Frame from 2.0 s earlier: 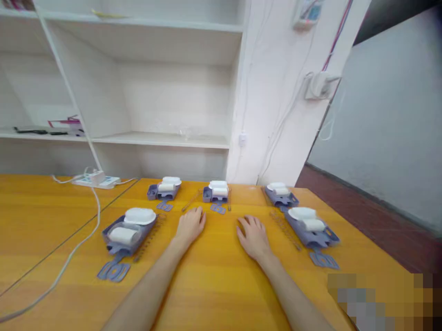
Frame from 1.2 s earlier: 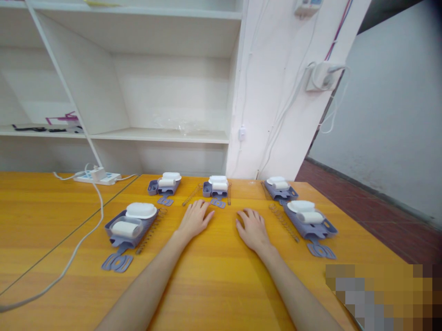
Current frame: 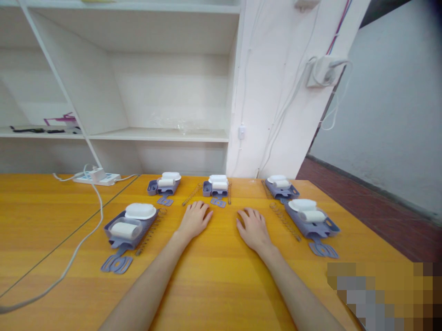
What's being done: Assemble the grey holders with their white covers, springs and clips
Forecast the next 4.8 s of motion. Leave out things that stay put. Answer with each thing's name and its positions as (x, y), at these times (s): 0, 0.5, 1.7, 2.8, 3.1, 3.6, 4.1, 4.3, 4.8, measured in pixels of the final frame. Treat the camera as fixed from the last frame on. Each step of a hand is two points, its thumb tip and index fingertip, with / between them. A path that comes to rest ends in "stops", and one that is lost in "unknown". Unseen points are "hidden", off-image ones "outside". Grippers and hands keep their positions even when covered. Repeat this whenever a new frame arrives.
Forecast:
white rounded plastic insert: (220, 186) (220, 186) hidden (207, 209) hidden hidden hidden hidden hidden
left hand: (212, 212)/(210, 209) (213, 209)/(210, 202) (226, 189)/(221, 182) (208, 213)/(209, 207) (204, 214)/(206, 210) (206, 209)/(203, 209) stops

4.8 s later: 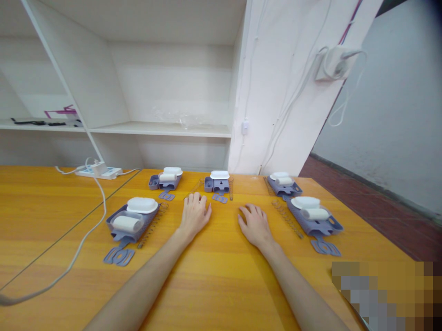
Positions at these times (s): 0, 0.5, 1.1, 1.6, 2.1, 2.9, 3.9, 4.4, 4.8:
left hand: (209, 204)/(206, 204) (218, 220)/(211, 225) (216, 225)/(212, 229) (219, 225)/(213, 229) (217, 221)/(212, 228) (219, 214)/(214, 215) (206, 207)/(209, 205) (209, 207)/(209, 206) (212, 208)/(210, 207)

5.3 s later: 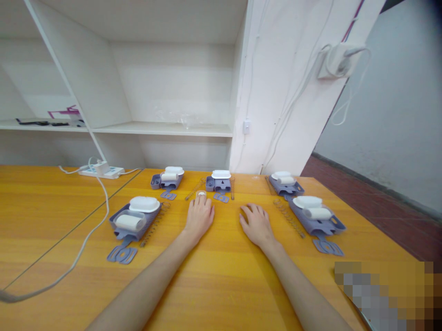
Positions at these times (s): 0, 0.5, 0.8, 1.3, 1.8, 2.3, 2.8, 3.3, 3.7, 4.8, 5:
white rounded plastic insert: (201, 195) (201, 196) (199, 199) (195, 203) (192, 208) (192, 208) (192, 208) (192, 208) (192, 208) (222, 208) (239, 209)
white oval cover: (221, 174) (221, 174) (221, 174) (221, 174) (221, 174) (221, 174) (224, 174) (226, 178) (232, 184) (248, 201) (248, 201)
left hand: (213, 207)/(210, 205) (212, 206)/(209, 204) (211, 206)/(209, 203) (202, 205)/(204, 202) (221, 192)/(218, 186) (235, 184)/(226, 168) (227, 179)/(222, 174) (228, 181)/(225, 176) (249, 211)/(253, 204) (224, 222)/(229, 208) (239, 220)/(241, 204)
right hand: (243, 215)/(241, 208) (243, 215)/(241, 208) (243, 215)/(241, 208) (243, 215)/(241, 208) (243, 215)/(241, 208) (242, 214)/(241, 208) (243, 214)/(242, 207) (243, 214)/(242, 207) (251, 214)/(250, 197) (251, 207)/(252, 205) (249, 206)/(252, 198)

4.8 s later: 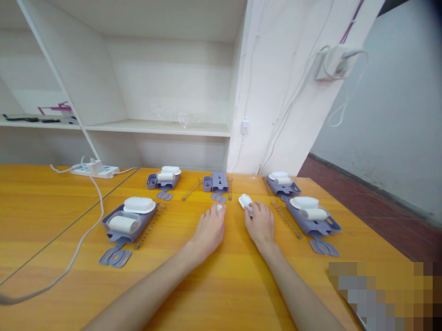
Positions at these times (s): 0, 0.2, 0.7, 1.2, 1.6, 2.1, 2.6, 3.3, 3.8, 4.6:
white rounded plastic insert: (220, 209) (237, 210) (239, 213) (240, 214) (240, 214) (240, 213) (241, 214) (243, 212) stops
grey holder with keyhole slots: (220, 181) (220, 181) (220, 181) (221, 180) (221, 181) (225, 184) (216, 203) (208, 212) stops
left hand: (221, 223)/(226, 210) (236, 222)/(238, 205) (231, 215)/(232, 196) (230, 194)/(227, 183) (229, 192)/(226, 184) (230, 194)/(228, 186) (202, 204)/(203, 202) (191, 206)/(191, 211) (193, 207)/(193, 206) (208, 216)/(208, 209)
right hand: (249, 208)/(250, 206) (247, 207)/(249, 199) (236, 213)/(236, 210) (237, 214)/(236, 209) (237, 214)/(236, 209) (237, 214)/(236, 209) (239, 214)/(237, 207) (240, 211)/(244, 206) (235, 212)/(244, 205) (243, 209)/(252, 210)

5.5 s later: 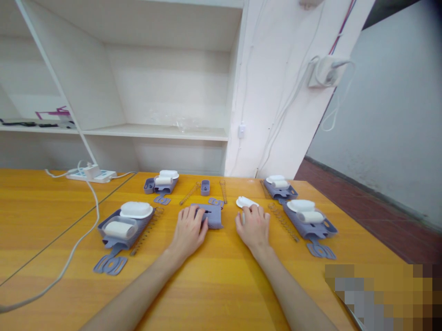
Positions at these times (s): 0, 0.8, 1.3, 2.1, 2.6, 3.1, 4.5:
white rounded plastic insert: (243, 218) (243, 218) (243, 218) (238, 210) (238, 208) (240, 207) (230, 215)
left hand: (206, 220)/(206, 213) (205, 220)/(207, 213) (205, 220)/(207, 213) (204, 220)/(207, 213) (204, 220)/(207, 213) (205, 219)/(207, 213) (215, 228)/(204, 209)
right hand: (241, 213)/(245, 213) (243, 212)/(245, 209) (244, 212)/(245, 213) (237, 213)/(236, 201) (239, 212)/(237, 202) (242, 209)/(240, 199) (230, 219)/(232, 201)

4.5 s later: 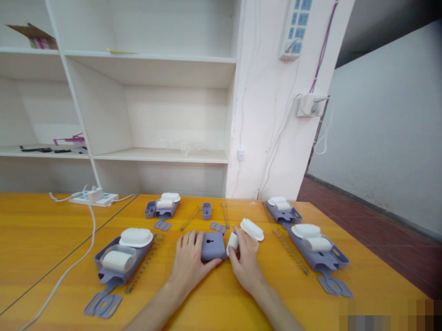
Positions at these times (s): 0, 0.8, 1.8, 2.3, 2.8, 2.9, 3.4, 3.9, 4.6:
left hand: (217, 258)/(205, 235) (218, 261)/(209, 235) (214, 257)/(211, 233) (214, 257)/(211, 229) stops
right hand: (232, 247)/(233, 227) (232, 245)/(234, 227) (233, 243)/(234, 228) (232, 244)/(233, 228) (232, 246)/(231, 228) (232, 249)/(230, 228) (224, 260)/(231, 228) stops

